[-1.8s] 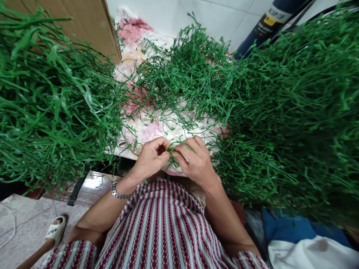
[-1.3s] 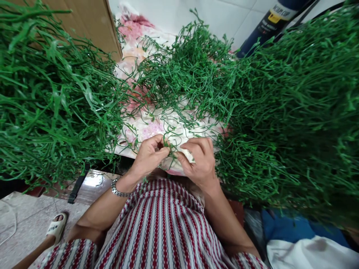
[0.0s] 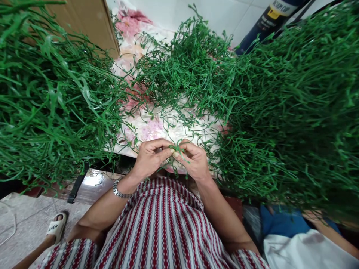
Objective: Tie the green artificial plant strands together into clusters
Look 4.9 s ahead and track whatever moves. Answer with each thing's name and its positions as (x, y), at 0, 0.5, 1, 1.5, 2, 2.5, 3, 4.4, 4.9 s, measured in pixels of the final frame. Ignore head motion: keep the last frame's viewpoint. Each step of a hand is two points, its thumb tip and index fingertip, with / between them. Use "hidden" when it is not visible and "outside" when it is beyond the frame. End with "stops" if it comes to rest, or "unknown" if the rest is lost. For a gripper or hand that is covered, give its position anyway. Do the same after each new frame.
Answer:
green artificial plant sprig: (176, 150) (175, 151) (174, 152) (170, 148) (173, 153) (174, 151) (173, 149) (174, 189) (170, 145)
left hand: (174, 151)/(173, 150) (169, 152)/(167, 155) (168, 151)/(171, 154) (162, 147)/(163, 150) (170, 153)/(168, 158) (165, 153)/(164, 156) (166, 151)/(169, 153) (171, 184)/(168, 195) (172, 151)/(169, 156)
right hand: (173, 152)/(176, 154) (174, 153)/(178, 155) (176, 152)/(180, 157) (179, 148)/(179, 147) (172, 159)/(168, 145) (181, 150)/(179, 149) (182, 164)/(180, 146) (175, 190)/(190, 189) (184, 165)/(190, 174)

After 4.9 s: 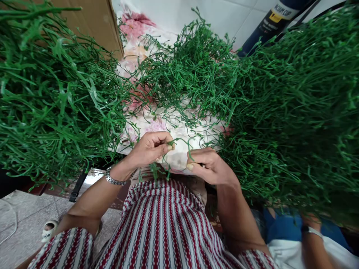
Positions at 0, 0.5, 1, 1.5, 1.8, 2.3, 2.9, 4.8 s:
green artificial plant sprig: (173, 145) (175, 147) (169, 150) (165, 148) (160, 138) (158, 142) (148, 149) hidden
left hand: (176, 151)/(172, 156) (177, 142)/(176, 144) (175, 143)/(171, 145) (166, 127)/(161, 134) (161, 128)/(160, 134) (160, 128)/(159, 134) (144, 127)/(145, 133) unknown
right hand: (187, 165)/(193, 174) (172, 153)/(172, 153) (173, 155)/(176, 159) (175, 161)/(175, 165) (243, 151)/(241, 149) (254, 150)/(261, 139) (166, 150)/(165, 147) (261, 178)/(261, 178)

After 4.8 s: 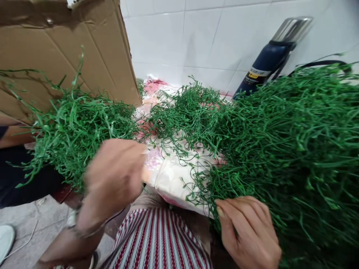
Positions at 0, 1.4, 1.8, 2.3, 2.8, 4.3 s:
thin green budded strand: hidden (167, 158) (173, 151) (200, 145) (183, 153) (183, 156)
right hand: (220, 206)/(216, 204) (167, 159)/(166, 151) (170, 150)/(171, 141) (200, 141)/(205, 134) (185, 150)/(185, 143) (184, 154)/(184, 145)

